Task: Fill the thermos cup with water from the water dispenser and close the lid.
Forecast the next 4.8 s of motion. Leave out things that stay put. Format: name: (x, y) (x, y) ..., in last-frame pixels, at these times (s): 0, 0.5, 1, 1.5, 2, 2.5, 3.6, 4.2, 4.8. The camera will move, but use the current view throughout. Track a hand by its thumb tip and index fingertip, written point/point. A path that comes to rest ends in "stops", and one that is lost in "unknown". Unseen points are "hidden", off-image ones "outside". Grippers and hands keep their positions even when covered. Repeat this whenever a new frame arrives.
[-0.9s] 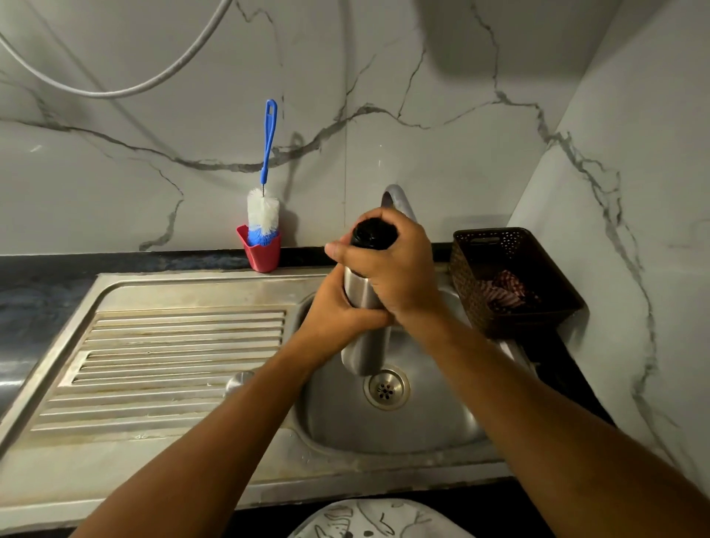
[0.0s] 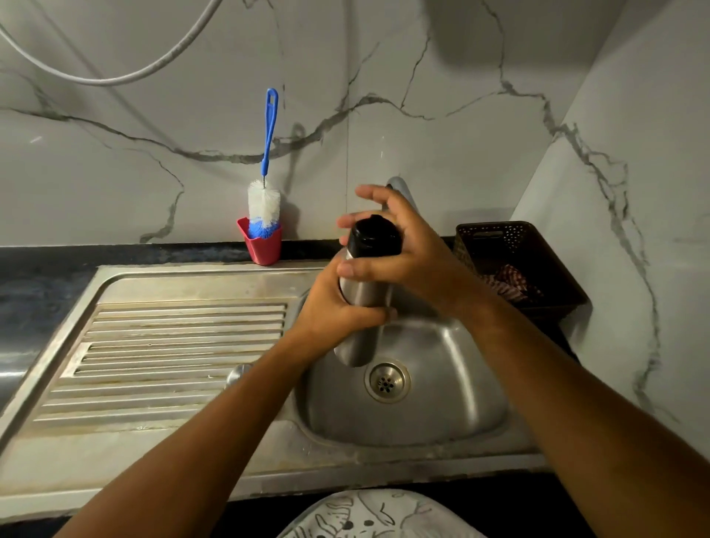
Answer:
steel thermos bottle: (362, 308) (360, 316) (361, 318) (335, 306) (179, 305) (196, 320) (375, 311) (361, 308) (363, 309)
black thermos stopper: (374, 238) (370, 241) (370, 244) (333, 240) (156, 242) (182, 254) hidden hidden hidden
steel thermos cup lid: (238, 377) (238, 377) (238, 377) (238, 377) (223, 387) (234, 352) (394, 248) (377, 238) (374, 233)
left hand: (389, 308)/(375, 259) (394, 305)/(369, 261) (394, 315)/(372, 268) (366, 299)/(339, 253) (215, 296)/(171, 263) (231, 312)/(194, 279) (411, 309)/(383, 256) (395, 301)/(367, 251) (394, 299)/(369, 248)
right hand: (343, 272)/(353, 204) (329, 251)/(354, 234) (340, 264)/(349, 245) (312, 261)/(332, 223) (241, 420)/(235, 365) (259, 371)/(255, 330) (353, 246)/(401, 212) (343, 259)/(368, 208) (371, 260)/(371, 204)

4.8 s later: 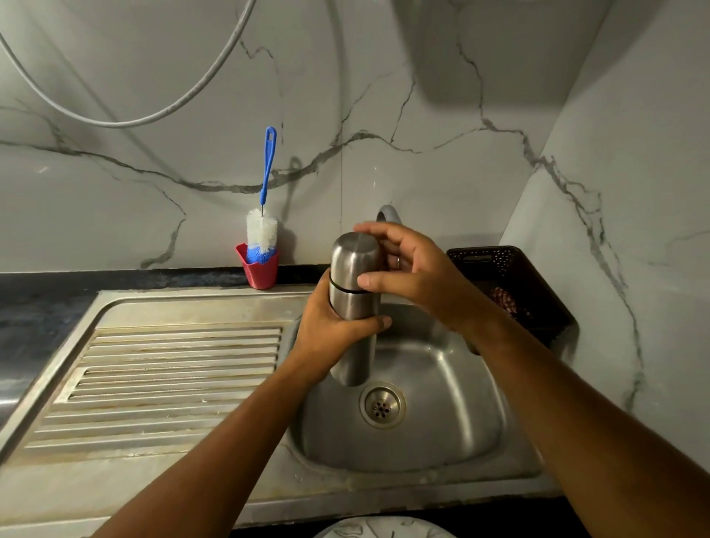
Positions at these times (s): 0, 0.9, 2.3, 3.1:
steel thermos bottle: (354, 331) (365, 338) (296, 335) (218, 363)
steel thermos cup lid: (356, 260) (371, 262) (300, 285) (174, 318)
left hand: (384, 321)/(359, 272) (390, 331)/(374, 286) (335, 332)/(301, 285) (235, 356)/(212, 316)
right hand: (360, 284)/(360, 231) (348, 282)/(357, 217) (288, 318)/(304, 270) (195, 342)/(212, 298)

